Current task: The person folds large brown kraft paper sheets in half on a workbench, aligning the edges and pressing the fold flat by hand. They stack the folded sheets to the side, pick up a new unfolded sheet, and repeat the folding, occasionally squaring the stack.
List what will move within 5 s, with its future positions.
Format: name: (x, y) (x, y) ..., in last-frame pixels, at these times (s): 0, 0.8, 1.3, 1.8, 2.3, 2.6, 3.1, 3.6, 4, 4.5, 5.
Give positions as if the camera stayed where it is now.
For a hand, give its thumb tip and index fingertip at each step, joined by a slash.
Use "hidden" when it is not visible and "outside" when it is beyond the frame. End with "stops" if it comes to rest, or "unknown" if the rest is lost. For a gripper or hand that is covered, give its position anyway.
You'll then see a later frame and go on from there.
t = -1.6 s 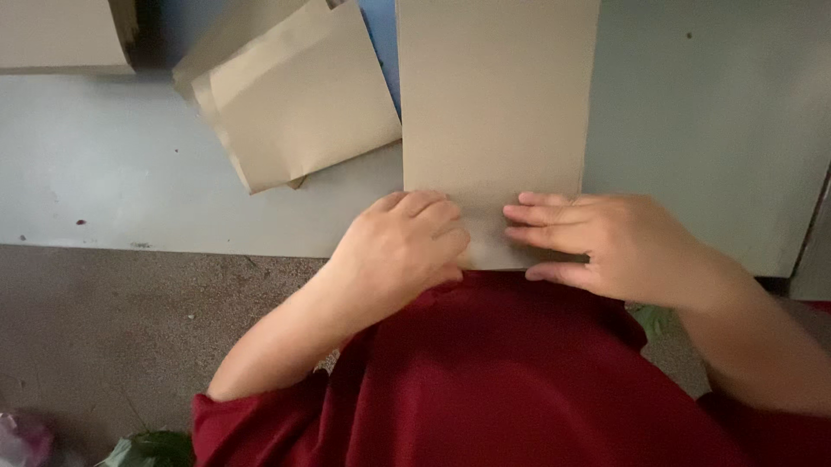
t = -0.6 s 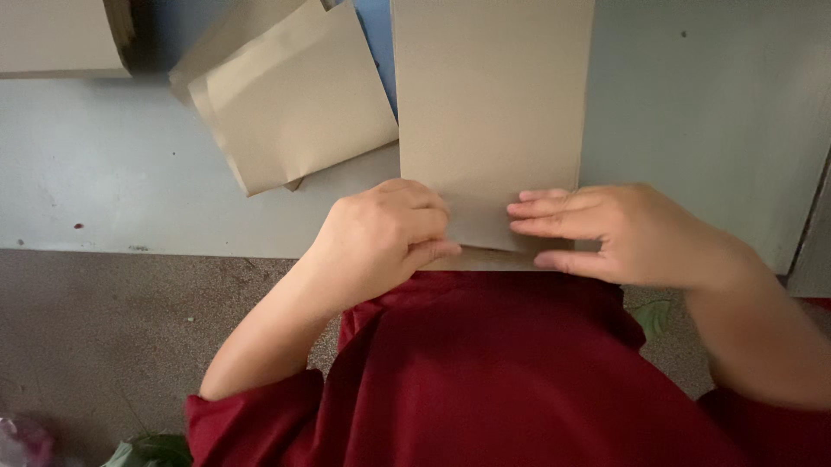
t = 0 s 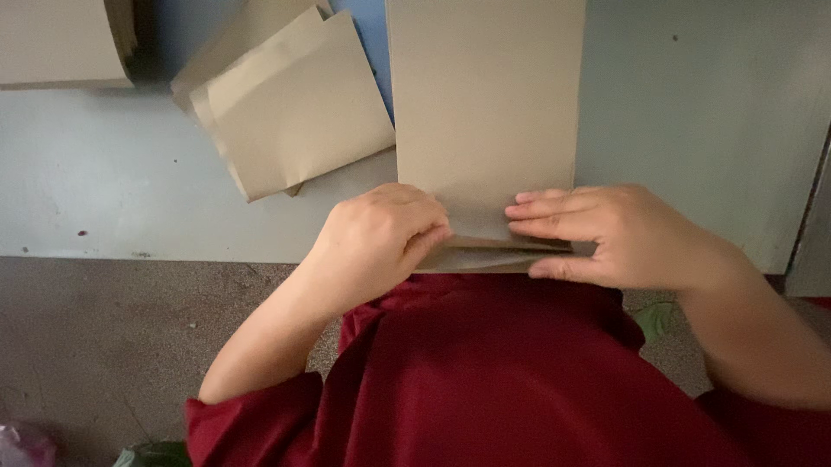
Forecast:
brown kraft paper sheet: (486, 127) (483, 105) (482, 102) (475, 95) (476, 63) (475, 63) (478, 57) (478, 53) (293, 75) (291, 87) (291, 87)
brown kraft paper sheet: hidden (480, 237) (480, 237) (480, 237) (480, 237) (480, 237) (480, 237) (480, 237) (480, 237) (482, 118) (480, 98)
left hand: (444, 228)/(437, 224) (418, 199)/(396, 198) (420, 215)/(401, 196) (400, 188)/(403, 158) (413, 112)/(406, 60) (410, 118)/(414, 77) (441, 139)/(419, 78) (436, 149)/(463, 115) (276, 135)/(274, 111) (450, 253)/(450, 241) (427, 216)/(431, 204)
right hand: (533, 276)/(512, 228) (535, 201)/(536, 188) (540, 197)/(537, 177) (538, 175)/(525, 154) (541, 112)/(565, 45) (540, 116)/(561, 53) (448, 208)/(457, 142) (501, 270)/(500, 228) (506, 278)/(492, 239) (521, 249)/(510, 237) (554, 216)/(549, 199)

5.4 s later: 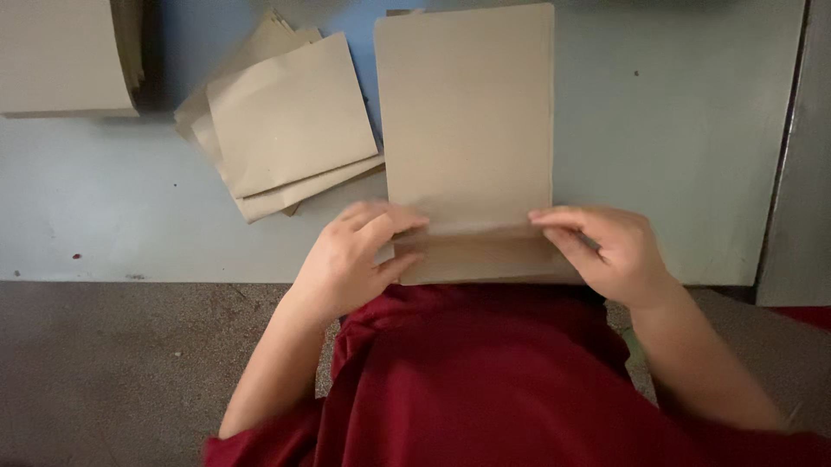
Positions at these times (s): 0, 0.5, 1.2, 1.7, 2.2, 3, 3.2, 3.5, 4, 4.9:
brown kraft paper sheet: (467, 130) (478, 123) (470, 113) (471, 109) (471, 108) (289, 113) (283, 119) stops
brown kraft paper sheet: hidden (474, 233) (474, 233) (474, 233) (474, 233) (474, 233) (476, 139) stops
left hand: (403, 256)/(414, 222) (409, 180)/(368, 115) (428, 171)/(407, 132) (430, 185)/(403, 128) (406, 191)/(428, 157) (313, 190)/(311, 177) (441, 290)/(441, 266) (441, 277)/(439, 247) (425, 288)/(431, 277) (439, 289)/(435, 256)
right hand: (548, 230)/(541, 219) (546, 171)/(562, 179) (538, 154)/(553, 173) (459, 222)/(456, 186) (537, 226)/(551, 179) (510, 278)/(502, 244) (515, 275)/(508, 238) (525, 268)/(507, 240) (531, 282)/(497, 240) (537, 280)/(505, 239)

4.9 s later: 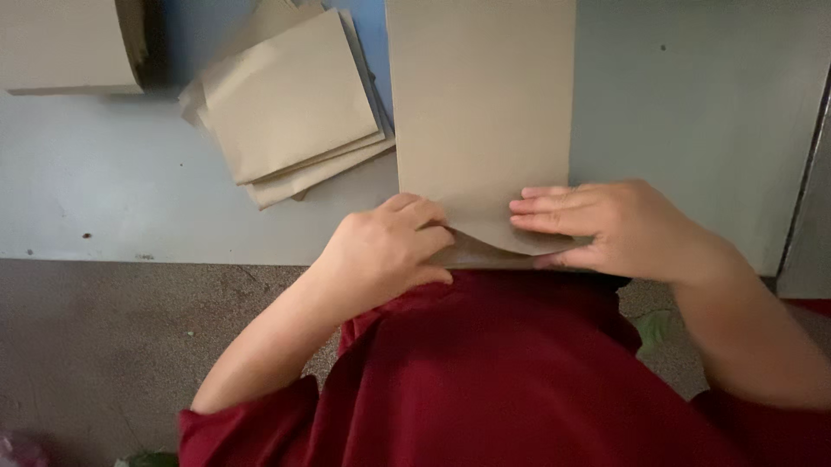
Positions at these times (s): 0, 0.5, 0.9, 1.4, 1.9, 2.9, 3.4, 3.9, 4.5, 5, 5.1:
brown kraft paper sheet: (482, 121) (484, 116) (484, 123) (481, 121) (487, 65) (483, 62) (296, 99) stops
brown kraft paper sheet: hidden hidden hidden hidden (480, 203) (480, 203) (480, 203) (487, 130) stops
left hand: (446, 275)/(443, 242) (439, 272)/(437, 235) (433, 257)/(437, 241) (402, 197)/(433, 168) (423, 95)/(402, 40) (427, 142)/(446, 111) (300, 174)/(301, 155) (447, 270)/(446, 252) (438, 258)/(447, 242) (432, 274)/(447, 257) (433, 276)/(446, 259)
right hand: (547, 267)/(515, 225) (546, 262)/(516, 224) (550, 265)/(515, 222) (555, 291)/(522, 192) (566, 98)/(624, 21) (527, 239)/(541, 187) (521, 266)/(499, 230) (539, 266)/(502, 230) (536, 271)/(502, 230) (535, 253)/(506, 220) (534, 252)/(508, 216)

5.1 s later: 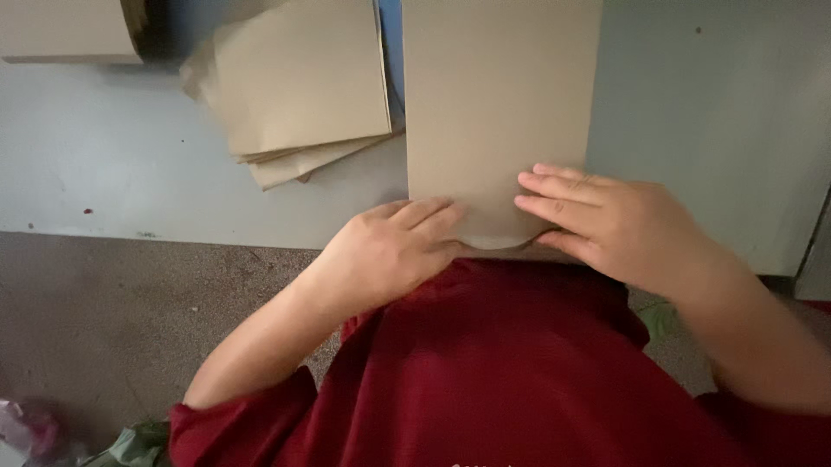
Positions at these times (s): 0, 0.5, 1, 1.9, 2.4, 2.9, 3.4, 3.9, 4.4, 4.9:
brown kraft paper sheet: (501, 114) (496, 121) (487, 108) (498, 98) (501, 46) (500, 42) (502, 34) (324, 78) (325, 105) (325, 105)
thick stack of kraft paper sheets: (68, 27) (68, 27) (68, 27) (68, 27) (68, 27) (68, 27) (68, 27) (68, 27) outside outside
left hand: (440, 262)/(452, 246) (441, 241)/(447, 233) (438, 254)/(438, 231) (396, 204)/(426, 154) (436, 81)/outside (459, 89)/(499, 36) (457, 115)/(475, 73) (324, 153)/(304, 126) outside outside
right hand: (543, 241)/(518, 204) (536, 252)/(515, 196) (508, 257)/(503, 197) (541, 228)/(518, 202) (577, 86)/(620, 16) (471, 198)/(473, 140) (518, 194)/(523, 155) (525, 213)/(524, 162) outside outside

